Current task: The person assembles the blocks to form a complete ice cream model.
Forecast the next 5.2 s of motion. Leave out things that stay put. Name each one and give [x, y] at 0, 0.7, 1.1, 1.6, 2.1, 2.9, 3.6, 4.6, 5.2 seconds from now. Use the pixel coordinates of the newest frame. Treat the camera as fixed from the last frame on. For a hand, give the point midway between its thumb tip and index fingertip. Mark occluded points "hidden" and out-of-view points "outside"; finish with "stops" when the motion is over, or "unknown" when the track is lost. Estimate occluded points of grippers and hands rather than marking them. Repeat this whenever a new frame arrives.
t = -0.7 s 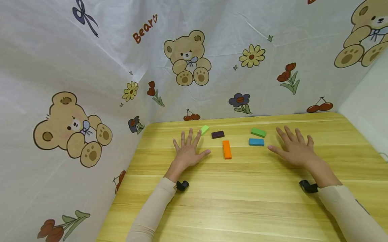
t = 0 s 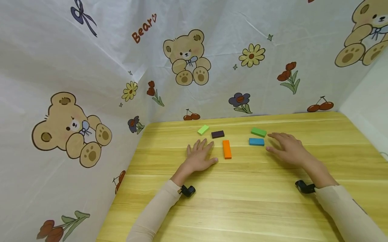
orange block: [227, 149] [228, 149] [228, 149] [230, 151] [236, 154] [239, 156] stops
blue block: [256, 142] [256, 142] [256, 142] [250, 140] [244, 138] [234, 137] [236, 138] [236, 143] [237, 144]
left hand: [218, 150] [233, 151] [232, 150] [235, 152] [241, 156] [245, 158] stops
right hand: [270, 142] [264, 144] [264, 144] [258, 141] [252, 140] [242, 137] [243, 140] [244, 145] [245, 146]

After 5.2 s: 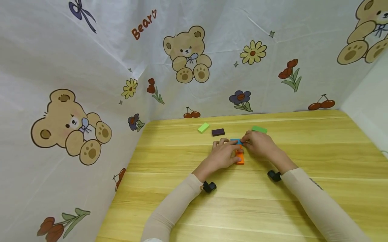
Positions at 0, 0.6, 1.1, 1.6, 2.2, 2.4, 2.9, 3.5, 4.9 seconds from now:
green block: [259, 129] [259, 129] [258, 130] [257, 130] [255, 130] [250, 129] [238, 128] [235, 127] [236, 135]
right hand: [245, 144] [245, 144] [259, 133] [266, 131] [263, 131] [258, 130] [245, 128] [242, 127] [244, 134]

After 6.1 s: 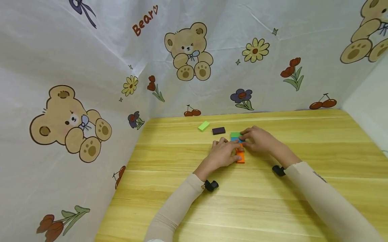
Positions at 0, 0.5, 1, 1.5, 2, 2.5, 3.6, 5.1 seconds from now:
dark purple block: [218, 130] [218, 130] [218, 130] [220, 131] [219, 131] [221, 130] [235, 123] [238, 127]
left hand: [246, 155] [246, 156] [246, 153] [225, 134] [219, 131] [219, 131] [234, 124] [237, 128]

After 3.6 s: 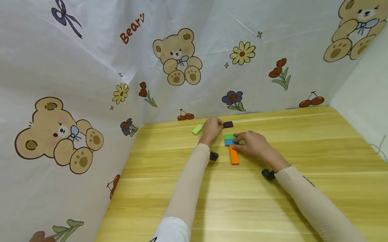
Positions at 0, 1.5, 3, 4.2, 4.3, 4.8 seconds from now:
left hand: [226, 125] [229, 129] [232, 132] [221, 129] [213, 127] [197, 130]

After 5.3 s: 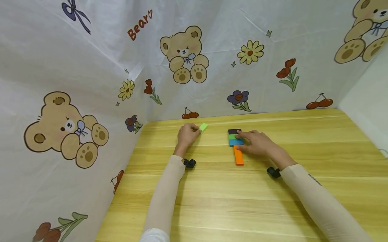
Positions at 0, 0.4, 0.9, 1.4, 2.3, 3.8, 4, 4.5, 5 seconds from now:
light lime-green block: [203, 127] [203, 127] [206, 125] [214, 124] [227, 124] [235, 126] stops
left hand: [203, 130] [203, 129] [206, 128] [212, 125] [225, 124] [233, 125] stops

